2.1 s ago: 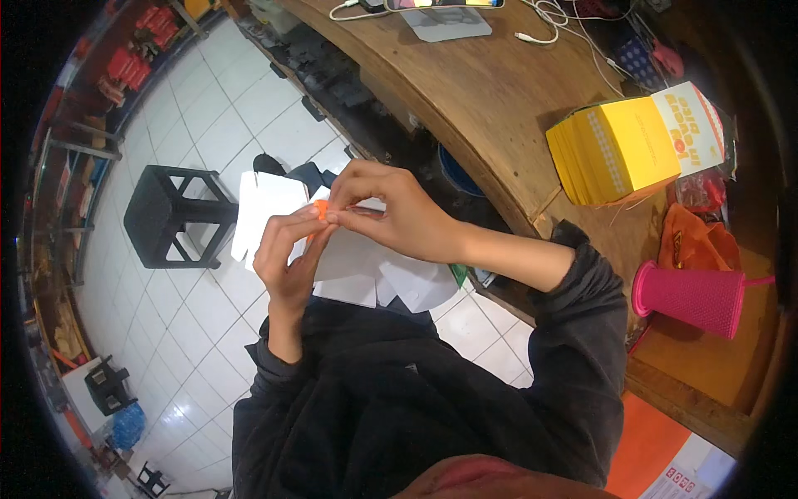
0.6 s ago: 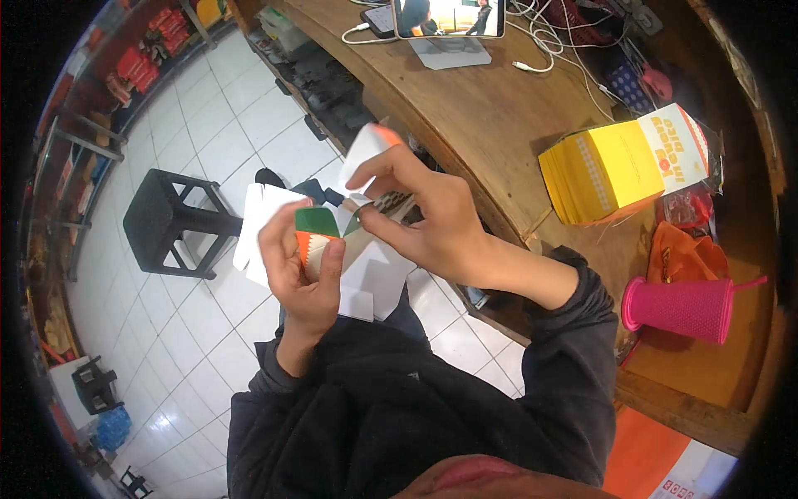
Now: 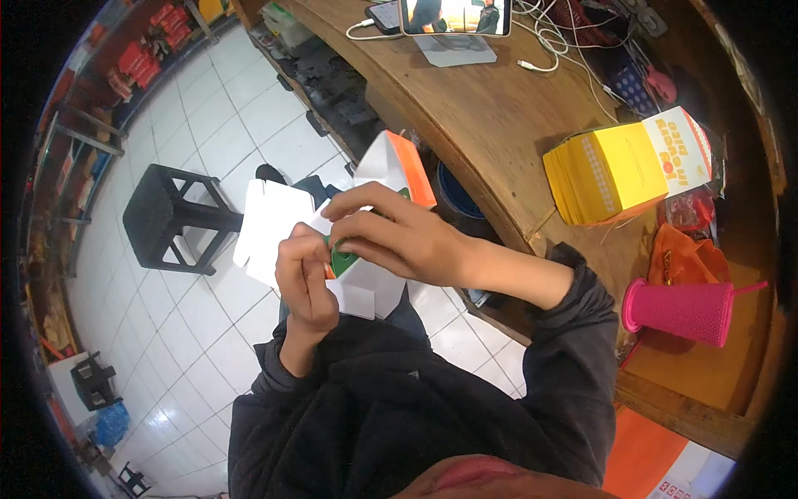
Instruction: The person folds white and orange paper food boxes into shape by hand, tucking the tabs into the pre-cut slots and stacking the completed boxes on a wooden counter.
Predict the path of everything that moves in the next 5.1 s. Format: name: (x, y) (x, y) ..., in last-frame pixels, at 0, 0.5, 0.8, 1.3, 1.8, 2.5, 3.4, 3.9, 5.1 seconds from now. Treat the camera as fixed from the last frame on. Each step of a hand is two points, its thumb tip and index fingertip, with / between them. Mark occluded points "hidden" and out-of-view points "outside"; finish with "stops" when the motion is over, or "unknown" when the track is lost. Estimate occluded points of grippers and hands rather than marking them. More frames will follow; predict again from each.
yellow, white and orange paper food box: (368, 212) (365, 213) (353, 221) (332, 202) (348, 281) (330, 242) (463, 154) (686, 186) (638, 171)
left hand: (311, 251)/(321, 254) (317, 238)/(322, 227) (323, 253)/(320, 244) (371, 276)/(284, 185) (287, 295)/(296, 206) (325, 239)/(302, 187) (293, 168)/(318, 119) (637, 162)/(615, 101) (619, 193)/(630, 156)
right hand: (346, 248)/(336, 233) (347, 252)/(349, 235) (344, 266)/(339, 242) (348, 277)/(329, 266) (367, 212)/(365, 169) (354, 221)/(368, 235) (584, 116)/(604, 44) (724, 165)/(742, 139) (654, 120)/(649, 107)

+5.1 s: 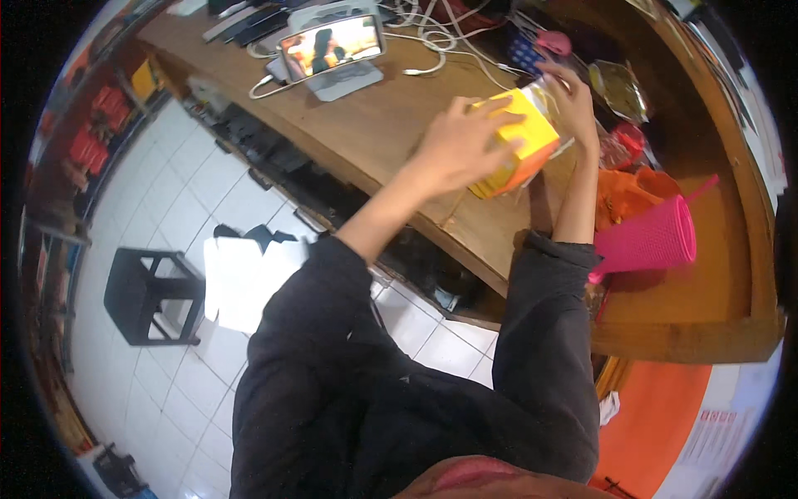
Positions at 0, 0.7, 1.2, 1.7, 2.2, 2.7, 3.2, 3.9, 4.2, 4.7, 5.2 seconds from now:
yellow, white and orange paper food box: (526, 127) (511, 117) stops
yellow, white and orange paper food box: (256, 277) (256, 277) (276, 291) (252, 280) (257, 288) (256, 285) (259, 290) stops
stack of flat paper box blanks: (253, 284) (253, 284) (275, 295) (251, 287) (256, 293) (256, 291) (259, 295) stops
left hand: (518, 155)/(520, 117) (383, 285)/(386, 236) (227, 313)/(227, 309) (264, 297)/(245, 262) (342, 328)/(314, 278) (334, 322)/(319, 282) (333, 314)/(320, 281) (319, 294)/(315, 283) (334, 300)/(323, 295) (327, 308)/(320, 303) (273, 307)/(279, 300)
right hand: (545, 76)/(539, 66) (485, 67)/(483, 53) (315, 272)/(315, 248) (276, 250)/(284, 234) (290, 259)/(291, 250) (294, 254)/(298, 251) (338, 252)/(326, 248) (326, 267)/(334, 234) (331, 297)/(342, 249) (323, 285)/(327, 272) (329, 273)/(340, 257)

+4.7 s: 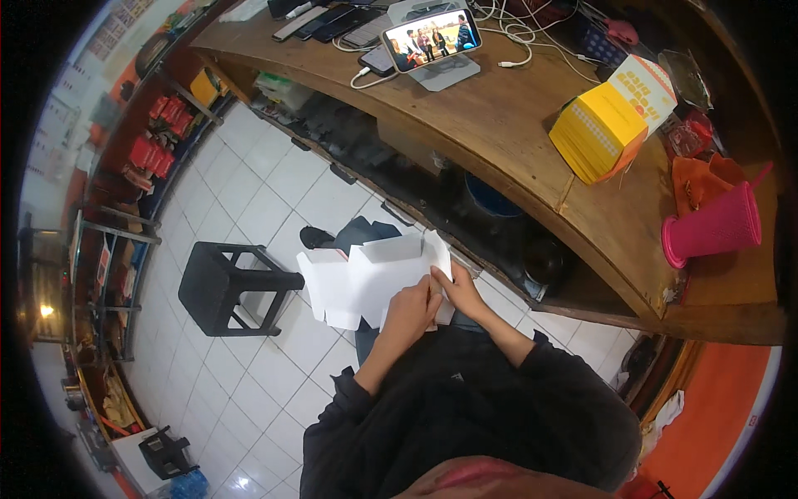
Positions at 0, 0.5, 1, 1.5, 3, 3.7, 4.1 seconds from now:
yellow, white and orange paper food box: (372, 278) (377, 280) (378, 283) (388, 304) (287, 248) (284, 305) (269, 322)
stack of flat paper box blanks: (372, 283) (377, 285) (378, 288) (387, 310) (438, 281) stops
left hand: (438, 292)/(430, 288) (394, 290)/(397, 284) (427, 319)/(412, 317) (366, 291)/(367, 287) (285, 298)/(267, 272) (328, 285)/(310, 275) (309, 305)/(298, 290)
right hand: (429, 271)/(431, 259) (436, 259)/(444, 244) (426, 236)/(422, 226) (405, 270)/(400, 264) (338, 303)/(327, 297) (346, 293)/(347, 279) (345, 303)/(337, 292)

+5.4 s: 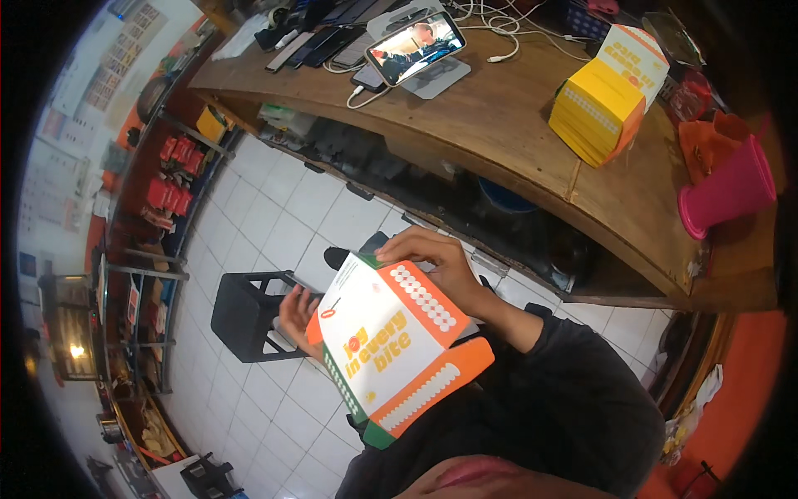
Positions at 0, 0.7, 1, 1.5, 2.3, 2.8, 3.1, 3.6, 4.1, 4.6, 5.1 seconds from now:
yellow, white and orange paper food box: (387, 337) (400, 249) (377, 264) (392, 276) (403, 275) (442, 317) (413, 298) (395, 283) (392, 299) (326, 273) (316, 309)
left hand: (323, 314)/(307, 288) (350, 315)/(334, 275) (324, 329)/(338, 300) (399, 300)/(409, 271) (410, 289)/(417, 279) (431, 310)/(428, 304) (412, 322)/(407, 321) (384, 312)/(374, 302) (404, 322)/(381, 314) (341, 324)/(319, 320) (325, 339)/(300, 318)
right hand: (389, 278)/(384, 256) (356, 314)/(352, 285) (352, 335)/(338, 312) (443, 295)/(437, 288) (438, 294)/(425, 281) (437, 305)/(423, 282) (437, 283)/(425, 255) (415, 250)/(430, 232) (383, 319)/(392, 308) (370, 331)/(361, 317) (367, 339)/(353, 323)

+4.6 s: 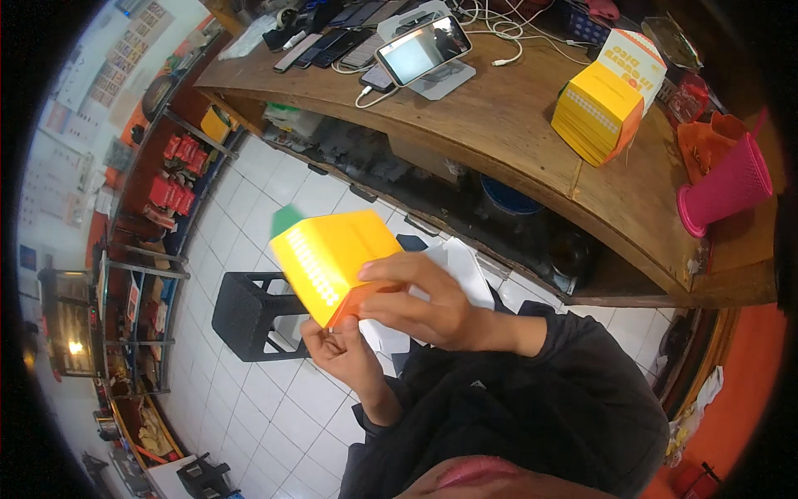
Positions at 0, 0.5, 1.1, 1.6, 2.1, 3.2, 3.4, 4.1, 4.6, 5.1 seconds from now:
yellow, white and orange paper food box: (337, 262) (325, 298) (309, 327) (258, 303) (286, 323) (331, 296) (348, 290) (379, 288) (378, 279) (393, 278)
silver phone stand: (441, 80) (441, 80) (441, 80) (440, 82) (432, 84) (446, 97) stops
left hand: (349, 315)/(327, 310) (334, 328)/(308, 309) (346, 330)/(322, 298) (273, 345)/(272, 336) (281, 360)/(282, 352) (301, 345)/(309, 321) (291, 327)/(306, 315) (342, 314)/(334, 327) (334, 313)/(347, 321) (342, 322)/(353, 331)
right hand: (380, 318)/(372, 303) (376, 328)/(363, 310) (366, 333)/(343, 327) (440, 92)/(463, 64) (430, 80)/(453, 70) (362, 289)/(335, 261) (369, 280)/(347, 254) (372, 314)/(368, 301) (368, 327)/(357, 313) (372, 339)/(367, 330)

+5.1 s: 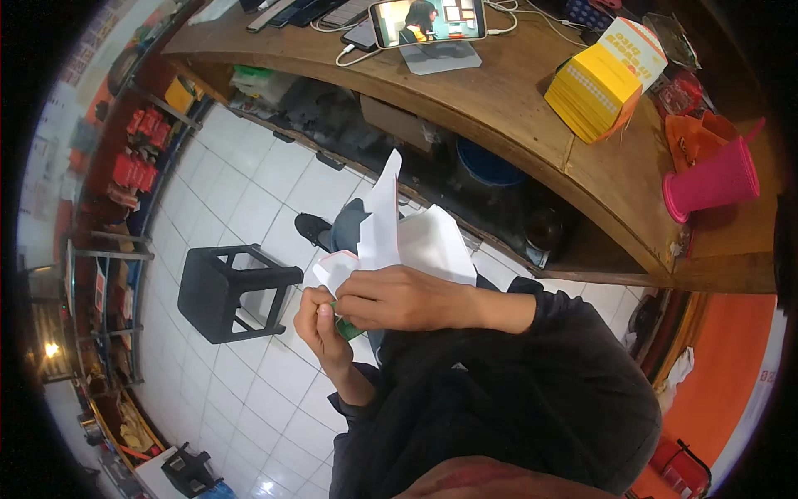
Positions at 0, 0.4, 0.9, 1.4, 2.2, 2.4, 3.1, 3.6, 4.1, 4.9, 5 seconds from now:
yellow, white and orange paper food box: (377, 249) (376, 250) (382, 247) (391, 232) (395, 229) (395, 226) (382, 236) (373, 245) (371, 262) (381, 282) (384, 285)
left hand: (321, 301)/(332, 309) (336, 311)/(341, 317) (329, 301)/(332, 297) (347, 301)/(342, 296) (351, 291)/(348, 288) (350, 285)/(349, 286) (341, 280)/(348, 287) (340, 291)/(345, 295) (335, 296)/(335, 280) (358, 291)/(348, 272) (373, 297)/(373, 283)
right hand: (356, 319)/(351, 309) (361, 326)/(351, 312) (359, 310)/(358, 299) (365, 304)/(358, 290) (363, 294)/(364, 282) (366, 294)/(367, 280) (368, 289)/(361, 278) (368, 297)/(363, 286) (369, 300)/(371, 280) (383, 258)/(376, 246) (384, 259)/(378, 250)

